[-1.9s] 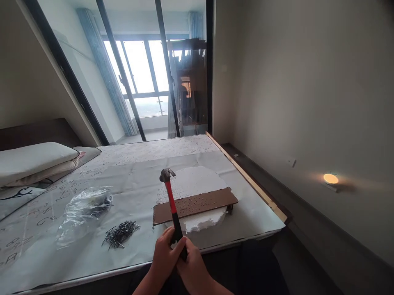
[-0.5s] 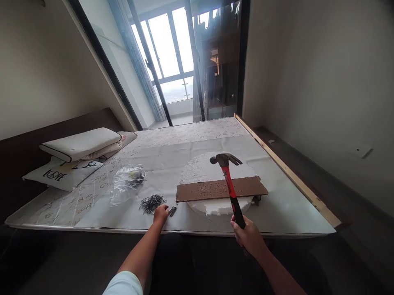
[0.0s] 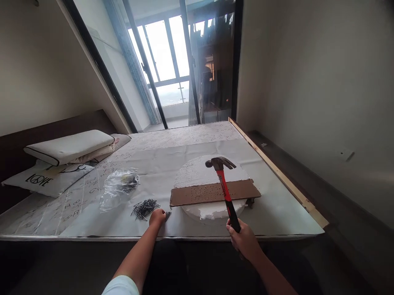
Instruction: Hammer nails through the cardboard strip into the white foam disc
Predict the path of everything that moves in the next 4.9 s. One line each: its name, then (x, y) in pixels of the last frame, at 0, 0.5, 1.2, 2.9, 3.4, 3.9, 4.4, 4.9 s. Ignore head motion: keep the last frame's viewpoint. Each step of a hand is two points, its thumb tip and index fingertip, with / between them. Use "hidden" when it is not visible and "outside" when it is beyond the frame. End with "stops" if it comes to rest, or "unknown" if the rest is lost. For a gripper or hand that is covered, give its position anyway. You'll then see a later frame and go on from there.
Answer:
red and black claw hammer: (228, 197) (231, 197) (235, 195) (239, 211) (245, 211) (251, 210) (241, 213) (238, 210)
dark metal nail: (166, 214) (165, 191) (215, 190) (214, 190) (215, 186) (217, 183) (217, 191) (215, 190)
left hand: (165, 215)/(166, 216) (166, 194)/(167, 192) (215, 190)/(217, 190) (216, 192)/(218, 192) unknown

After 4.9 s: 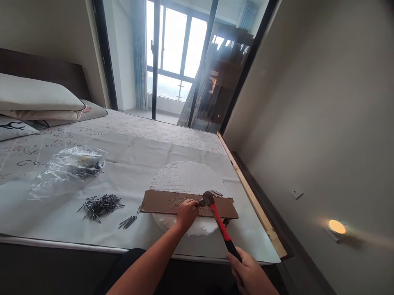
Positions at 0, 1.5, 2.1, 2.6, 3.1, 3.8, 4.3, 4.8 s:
red and black claw hammer: (225, 234) (230, 227) (223, 235) (222, 238) (223, 240) (237, 237) (239, 235) (233, 229)
dark metal nail: hidden hidden hidden hidden (127, 221) (199, 206) (203, 204) (203, 202)
left hand: (198, 206)/(201, 207) (197, 208)/(200, 211) (187, 201)/(190, 199) (147, 201)/(151, 199) (126, 221)/(126, 225) (197, 209)/(200, 208) (202, 205)/(204, 205) (202, 205)/(204, 206)
right hand: (224, 251)/(229, 264) (229, 244)/(233, 255) (222, 249)/(229, 260) (223, 256)/(229, 266) (222, 256)/(228, 265) (238, 253)/(242, 266) (241, 251)/(245, 266) (235, 247)/(240, 260)

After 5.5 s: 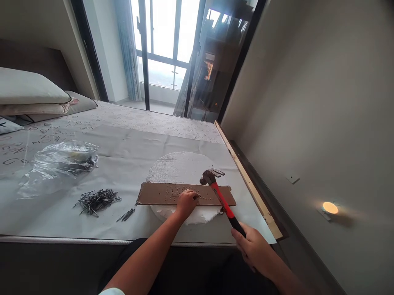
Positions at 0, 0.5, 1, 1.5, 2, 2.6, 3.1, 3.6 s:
red and black claw hammer: (228, 211) (220, 223) (220, 227) (221, 228) (230, 224) (238, 224) (234, 221) (229, 221)
dark metal nail: hidden hidden hidden (125, 217) (180, 196) (200, 196) stops
left hand: (197, 198)/(199, 200) (190, 194)/(194, 193) (152, 189)/(155, 187) (122, 218)/(122, 221) (179, 197)/(181, 196) (200, 196)/(202, 195) stops
right hand: (226, 230)/(232, 242) (222, 236)/(229, 246) (219, 242)/(225, 252) (219, 243)/(227, 252) (230, 239)/(237, 250) (239, 239)/(244, 253) (235, 236)/(241, 251) (231, 233)/(239, 246)

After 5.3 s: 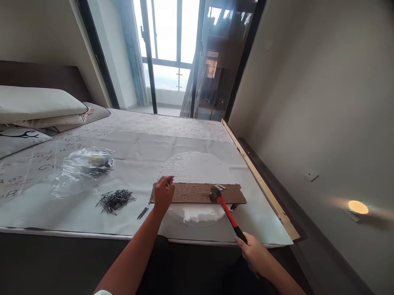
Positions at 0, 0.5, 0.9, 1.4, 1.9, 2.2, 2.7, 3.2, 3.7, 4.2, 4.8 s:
red and black claw hammer: hidden hidden hidden (237, 221) (248, 219) (248, 219) (245, 217) (242, 215) (248, 207) (240, 216) (238, 223)
dark metal nail: hidden hidden (144, 212) (144, 191) (211, 191) (213, 192) (214, 191) (212, 192) (214, 192) hidden hidden
left hand: (170, 182)/(174, 179) (141, 214)/(142, 216) (142, 214)/(142, 215) (146, 194)/(148, 191) (210, 193)/(213, 193) (212, 193)/(214, 193) (213, 192)/(216, 193) (213, 193)/(215, 194) (213, 194)/(215, 194) (206, 190)/(210, 187) (147, 197)/(149, 195)

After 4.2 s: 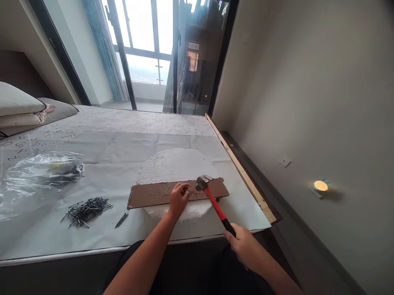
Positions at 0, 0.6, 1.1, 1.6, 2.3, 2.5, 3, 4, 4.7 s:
red and black claw hammer: (221, 214) (220, 220) (221, 222) (220, 220) (232, 214) (235, 213) (233, 213) (229, 208) (229, 210)
dark metal nail: hidden hidden (120, 221) (120, 218) (197, 189) (199, 189) (199, 190) (200, 191) hidden
left hand: (187, 191)/(192, 187) (122, 207)/(125, 204) (119, 221)/(119, 224) (118, 218)/(118, 219) (197, 191)/(199, 191) (198, 190)/(200, 190) (199, 190)/(201, 191) (199, 192)/(201, 193) (187, 188)/(193, 182)
right hand: (223, 230)/(230, 241) (219, 234)/(223, 244) (219, 235)/(223, 244) (220, 234)/(227, 244) (233, 229)/(239, 241) (236, 229)/(241, 242) (235, 228)/(241, 242) (230, 224)/(238, 237) (228, 225)/(233, 237)

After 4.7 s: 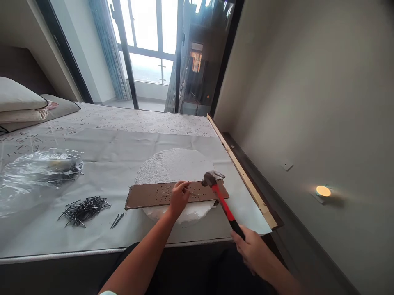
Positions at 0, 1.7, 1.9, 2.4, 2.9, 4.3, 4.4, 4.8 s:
red and black claw hammer: (229, 214) (223, 224) (230, 219) (237, 218) (232, 216) (225, 222) stops
dark metal nail: hidden (151, 191) (190, 193) (201, 192) (201, 191) hidden hidden hidden
left hand: (187, 190)/(193, 184) (153, 195)/(154, 190) (191, 194)/(192, 194) (200, 193)/(202, 192) (201, 193)/(203, 193) (139, 194)/(143, 189) (121, 207)/(125, 203) (117, 223)/(118, 226)
right hand: (228, 230)/(233, 243) (223, 239)/(228, 250) (230, 235)/(238, 249) (238, 234)/(245, 248) (233, 232)/(242, 247) (224, 237)/(231, 248) stops

